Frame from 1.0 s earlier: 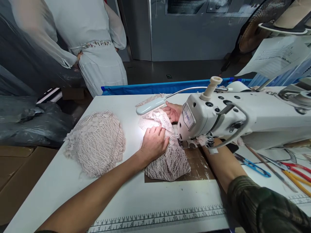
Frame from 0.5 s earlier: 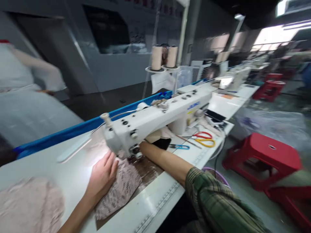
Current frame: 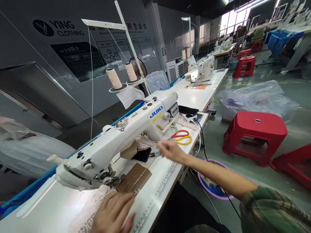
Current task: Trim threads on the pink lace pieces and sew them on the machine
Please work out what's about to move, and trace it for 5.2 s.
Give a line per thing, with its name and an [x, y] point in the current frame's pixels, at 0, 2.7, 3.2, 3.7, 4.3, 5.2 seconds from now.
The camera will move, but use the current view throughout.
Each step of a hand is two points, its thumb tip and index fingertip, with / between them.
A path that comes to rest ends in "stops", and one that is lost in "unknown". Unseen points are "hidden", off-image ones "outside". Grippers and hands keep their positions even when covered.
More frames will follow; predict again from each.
pink lace piece: [90, 210] [89, 222] [90, 221] [89, 208] [94, 217] [89, 213]
left hand: [124, 209]/[134, 203] [164, 163]/[164, 153] outside [96, 213]/[104, 212] [108, 223]/[110, 207] [111, 213]/[113, 209]

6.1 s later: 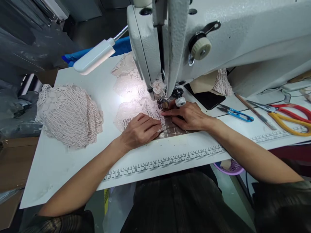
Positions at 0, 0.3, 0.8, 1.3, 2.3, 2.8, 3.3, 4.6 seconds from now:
blue thread snips: [237, 114] [237, 114] [237, 114] [237, 114] [237, 114] [237, 114] [237, 114] [226, 110]
left hand: [161, 132]/[163, 128] [160, 132]/[162, 129] [160, 129]/[160, 129] [157, 126]/[161, 123] [159, 127]/[161, 125] [159, 126]/[161, 125] [159, 126]/[161, 125] [152, 117]/[155, 117]
right hand: [172, 118]/[162, 114] [172, 118]/[162, 114] [172, 120]/[163, 118] [170, 118]/[160, 111] [173, 127]/[163, 127] [173, 128]/[162, 127] [175, 121]/[161, 117] [222, 115]/[218, 110]

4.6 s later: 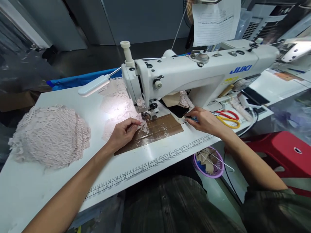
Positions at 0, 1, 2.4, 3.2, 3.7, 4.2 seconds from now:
blue thread snips: [191, 118] [154, 124] [144, 123] [193, 115] stops
left hand: [138, 127]/[140, 127] [141, 128]/[137, 118] [140, 126]/[135, 116] [141, 134]/[143, 133] stops
right hand: [187, 120]/[185, 117] [154, 127]/[152, 130] [142, 122]/[147, 126] [173, 120]/[168, 118] [154, 128]/[145, 128] [154, 128]/[145, 130]

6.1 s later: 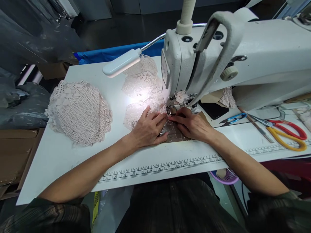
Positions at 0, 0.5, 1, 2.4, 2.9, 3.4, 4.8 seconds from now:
pink lace piece: [143, 115] [143, 113] [143, 111] [143, 99] stops
pink lace piece: hidden hidden hidden hidden [65, 126] [56, 133] [158, 232]
left hand: [168, 133]/[169, 121] [166, 130]/[168, 115] [167, 128]/[167, 113] [121, 143]/[126, 141] [82, 128]/[77, 122] [83, 128]/[92, 124] [175, 175]/[173, 163]
right hand: [178, 124]/[169, 118] [176, 122]/[169, 118] [184, 106]/[183, 114] unknown

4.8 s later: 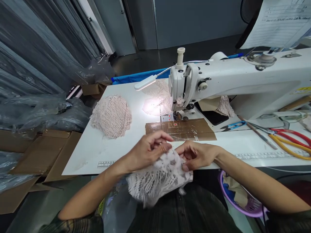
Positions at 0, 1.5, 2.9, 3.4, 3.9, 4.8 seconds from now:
pink lace piece: [159, 176] [150, 139] [113, 142] stops
pink lace piece: hidden hidden [107, 115] [130, 128] [176, 142] [164, 146]
left hand: [174, 148]/[173, 145] [165, 114]/[165, 113] [112, 116]/[109, 114] [137, 112]/[136, 118] [167, 123]/[167, 122] [151, 120]/[152, 119]
right hand: [187, 173]/[177, 171] [160, 128]/[166, 135] [146, 140]/[143, 138] [184, 131]/[180, 129] [187, 127]/[182, 126] [183, 142]/[180, 146]

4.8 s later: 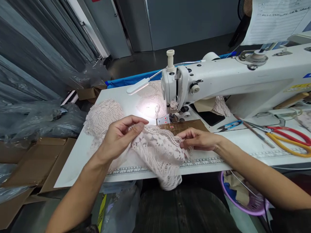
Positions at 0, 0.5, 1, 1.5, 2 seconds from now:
pink lace piece: [159, 152] [153, 137] [156, 134] [155, 136] [154, 136]
left hand: [144, 126]/[146, 125] [160, 134]/[165, 127] [167, 154]/[171, 125] [168, 150]/[170, 125] [167, 139]/[167, 141]
right hand: [179, 147]/[177, 151] [172, 129]/[177, 131] [176, 131]/[178, 130] [177, 137]/[174, 135] [176, 130]/[172, 128]

